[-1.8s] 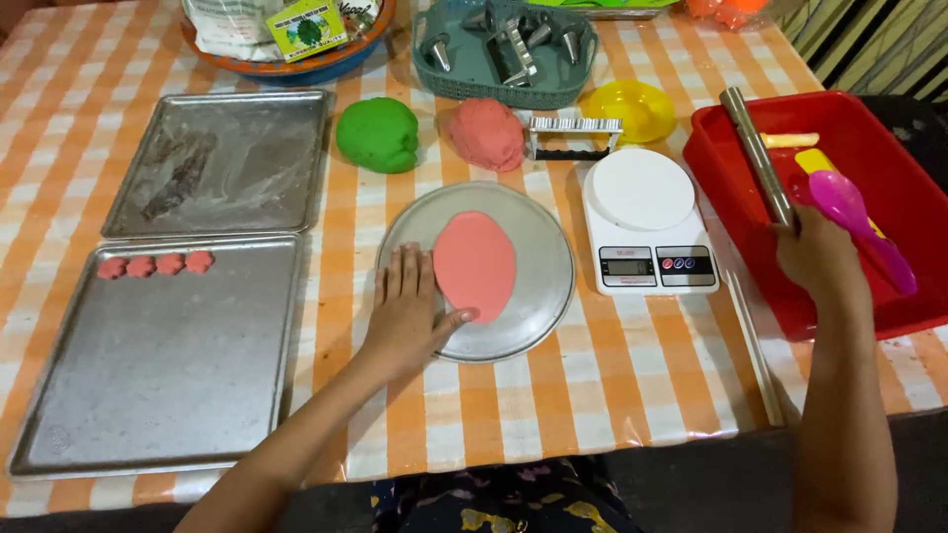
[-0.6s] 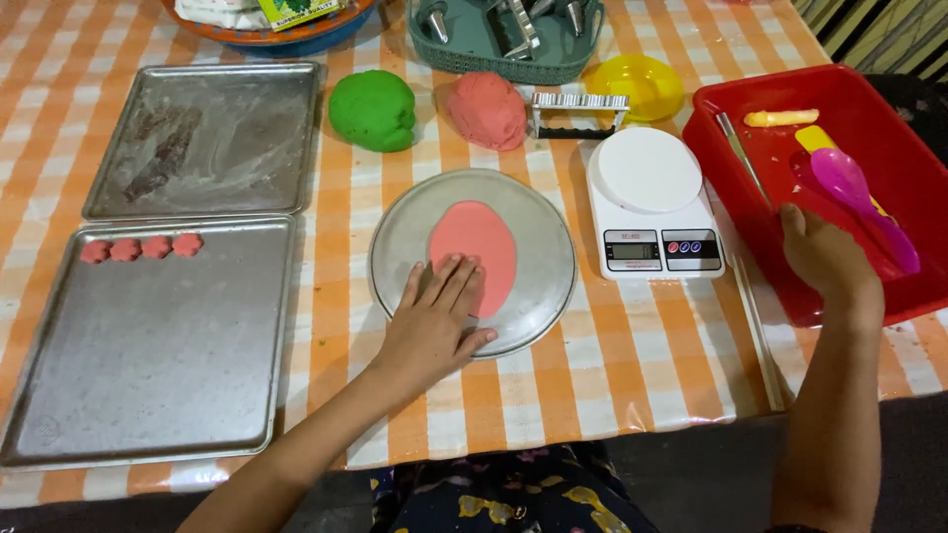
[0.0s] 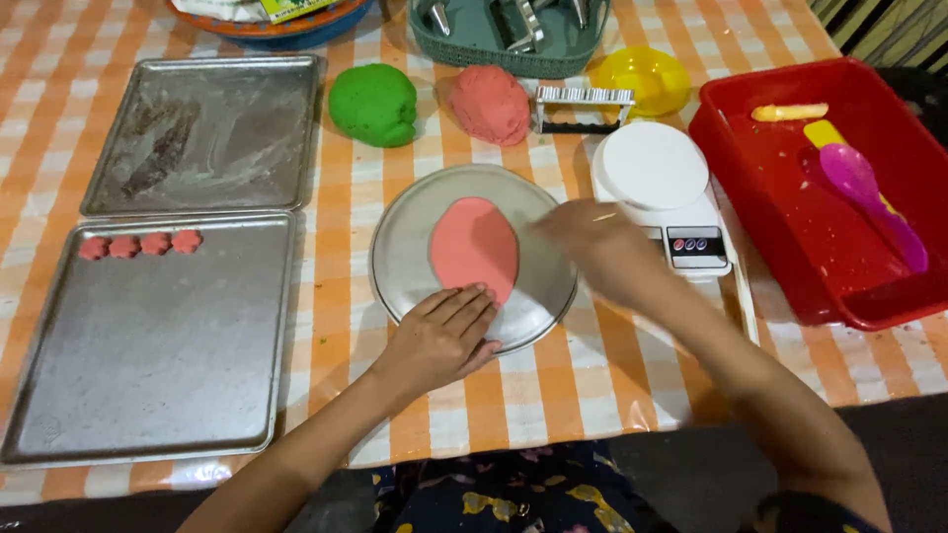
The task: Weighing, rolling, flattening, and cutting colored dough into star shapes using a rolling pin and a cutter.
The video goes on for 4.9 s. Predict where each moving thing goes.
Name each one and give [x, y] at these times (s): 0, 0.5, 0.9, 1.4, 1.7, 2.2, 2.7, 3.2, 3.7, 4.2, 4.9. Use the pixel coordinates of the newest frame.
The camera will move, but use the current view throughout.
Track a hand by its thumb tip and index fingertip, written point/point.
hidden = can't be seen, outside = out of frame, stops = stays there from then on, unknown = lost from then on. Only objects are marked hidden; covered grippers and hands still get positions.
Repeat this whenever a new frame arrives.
metal cookie cutter with black handle: [584, 108] [584, 108] [580, 108] [583, 81] [513, 137] [478, 244] [473, 248] [469, 217] stops
left hand: [502, 345]/[497, 311] [498, 345]/[495, 312] [499, 341]/[495, 311] [499, 344]/[490, 325] [499, 344]/[488, 328] [476, 331]/[468, 327] [463, 313]/[461, 315] [529, 267]/[519, 272] [520, 266]/[497, 281] [514, 268]/[503, 277] [553, 274]/[546, 224]
right hand: [575, 236]/[557, 223] [513, 254]/[490, 255] [568, 141]/[565, 134] [561, 100]/[557, 78] [543, 100]/[542, 108] [481, 194]/[483, 201] [476, 197]/[482, 204] [430, 170]/[436, 173] [426, 186]/[437, 196] [446, 150]/[449, 152] [493, 306]/[475, 252]

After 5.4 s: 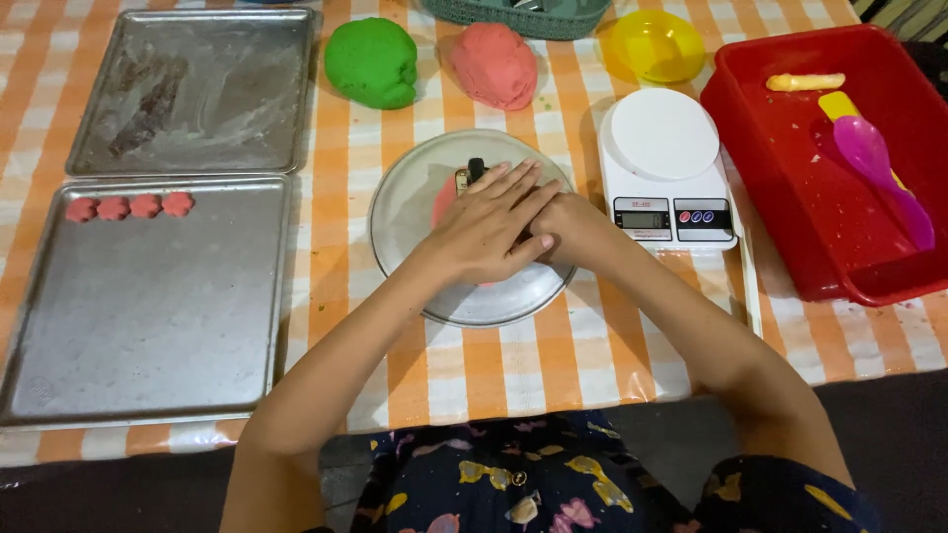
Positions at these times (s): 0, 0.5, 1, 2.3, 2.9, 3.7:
metal cookie cutter with black handle: [471, 175] [471, 174] [471, 175] [468, 177] [469, 175] [474, 224]
pink dough strip: hidden hidden hidden outside [499, 42] hidden
left hand: [555, 243]/[556, 187] [553, 239]/[558, 185] [546, 238]/[525, 224] [542, 240]/[526, 227] [543, 243]/[526, 232] [531, 236]/[524, 255]
right hand: [519, 245]/[535, 232] [528, 192]/[520, 176] [518, 198]/[501, 178] outside [506, 22]/[496, 26] [476, 173]/[454, 167]

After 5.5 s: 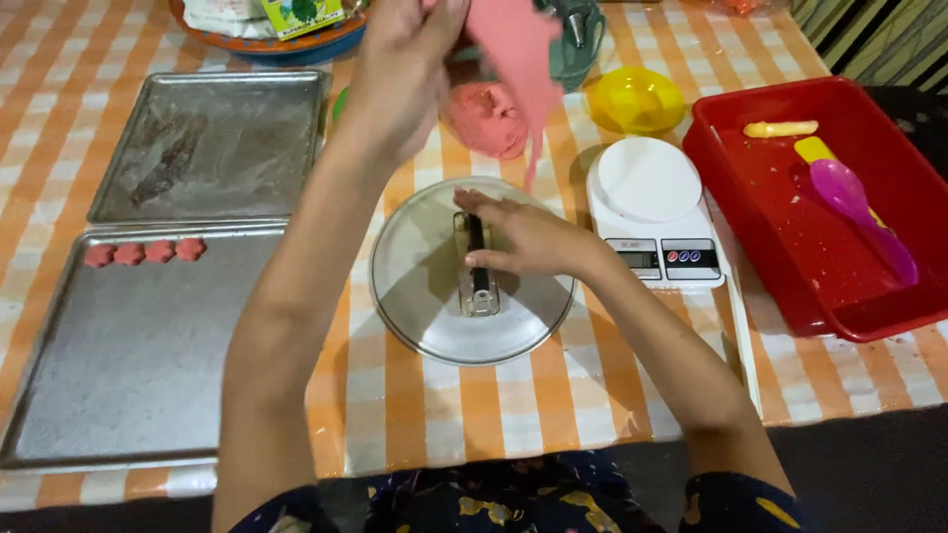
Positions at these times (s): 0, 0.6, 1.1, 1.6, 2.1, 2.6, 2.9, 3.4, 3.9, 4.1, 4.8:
metal cookie cutter with black handle: [476, 262] [474, 264] [472, 261] [474, 262] [475, 262] [475, 262] [473, 232] [701, 132] [783, 211] [800, 231] [800, 231]
flattened pink dough sheet: [518, 59] [518, 109] [504, 110] [504, 110] hidden hidden hidden hidden hidden hidden hidden
left hand: [465, 6]/[476, 10] [498, 100]/[517, 75] [508, 93]/[509, 53] [426, 200]/[428, 175] [455, 342]/[435, 253] [460, 350]/[439, 268] [457, 349]/[439, 267] [459, 340]/[440, 264] [445, 332]/[431, 279] stops
right hand: [468, 261]/[456, 197] [464, 263]/[457, 201] [463, 262]/[451, 200] [462, 230]/[452, 172] [473, 249]/[477, 194] [471, 257]/[467, 201] [473, 221]/[480, 152] [711, 160]/[745, 81] [802, 220]/[797, 210] [698, 228]/[675, 208] [485, 259]/[491, 264]

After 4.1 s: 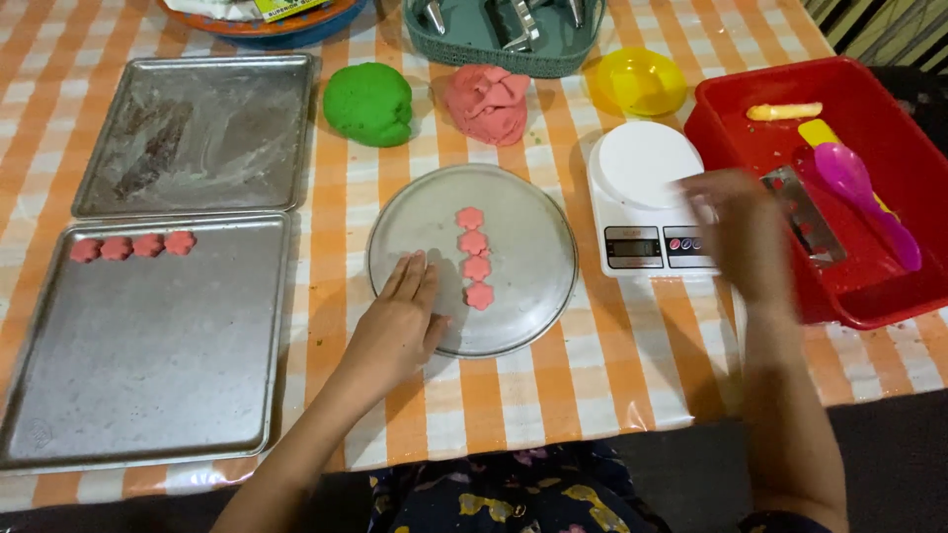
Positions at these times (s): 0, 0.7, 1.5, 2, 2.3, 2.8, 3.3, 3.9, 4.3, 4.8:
pink star-shaped dough piece: [470, 218] [470, 218] [470, 218] [470, 218] [470, 218] [475, 215] [478, 219] [474, 214] [472, 210] [234, 222]
left hand: [446, 319]/[432, 271] [446, 322]/[429, 273] [447, 320]/[430, 271] [452, 317]/[430, 266] [439, 309]/[427, 267] [470, 222]/[480, 192] [467, 237]/[473, 213] [477, 215]/[486, 199] [461, 213]/[478, 204] [230, 217]/[236, 198]
right hand: [703, 213]/[680, 194] [485, 248]/[491, 253] [551, 142]/[557, 129] [515, 76]/[517, 89] [529, 152]/[512, 134] [521, 234]/[510, 209] stops

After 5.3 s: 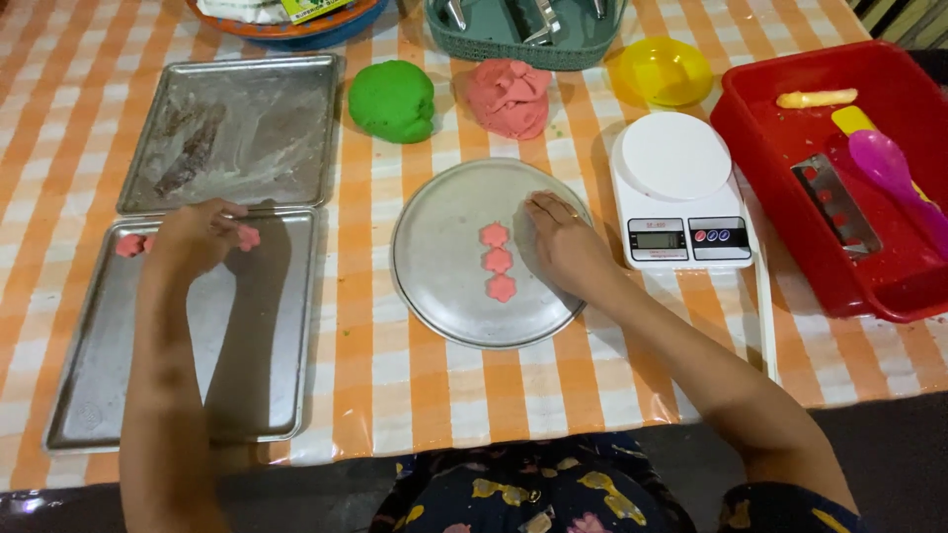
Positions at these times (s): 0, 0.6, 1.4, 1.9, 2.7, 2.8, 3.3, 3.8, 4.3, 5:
pink star-shaped dough piece: [493, 235] [493, 235] [493, 235] [504, 239] [491, 218] [467, 206] [278, 223] [274, 235] stops
left hand: [225, 235]/[244, 218] [218, 234]/[235, 230] [392, 225]/[401, 212] [494, 257]/[489, 249] [485, 220]/[507, 200] [462, 209]/[481, 181] [267, 220]/[276, 198] [257, 231]/[271, 210] [260, 232]/[274, 221] [243, 251]/[238, 250]

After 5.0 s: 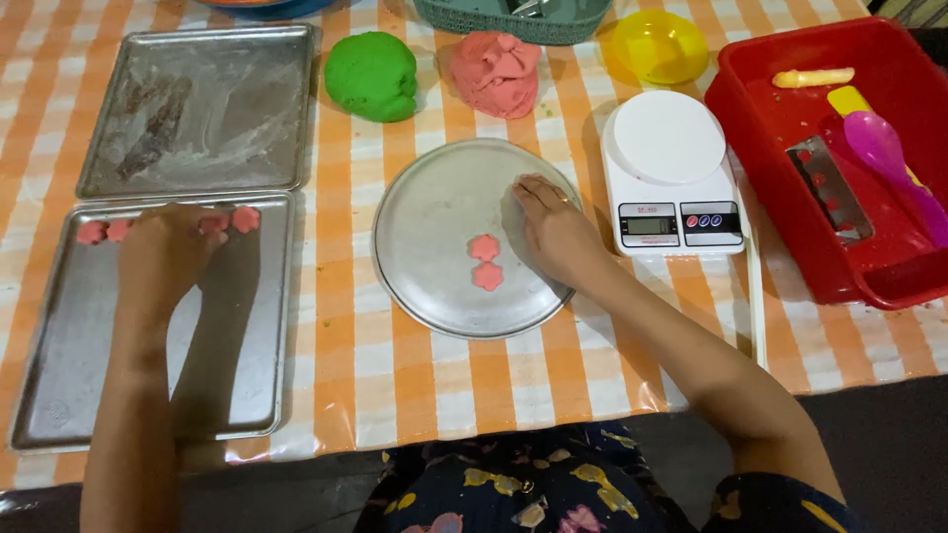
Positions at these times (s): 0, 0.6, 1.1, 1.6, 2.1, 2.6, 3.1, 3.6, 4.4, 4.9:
pink star-shaped dough piece: [484, 247] [484, 247] [490, 253] [493, 254] [468, 240] [274, 213] stops
left hand: [215, 236]/[209, 234] [286, 227]/[297, 195] [488, 271]/[481, 268] [491, 237]/[503, 225] [461, 245]/[487, 220] [264, 212]/[279, 191] [263, 211]/[279, 205] [249, 215]/[269, 202] [252, 227]/[241, 206] [229, 212]/[243, 199]

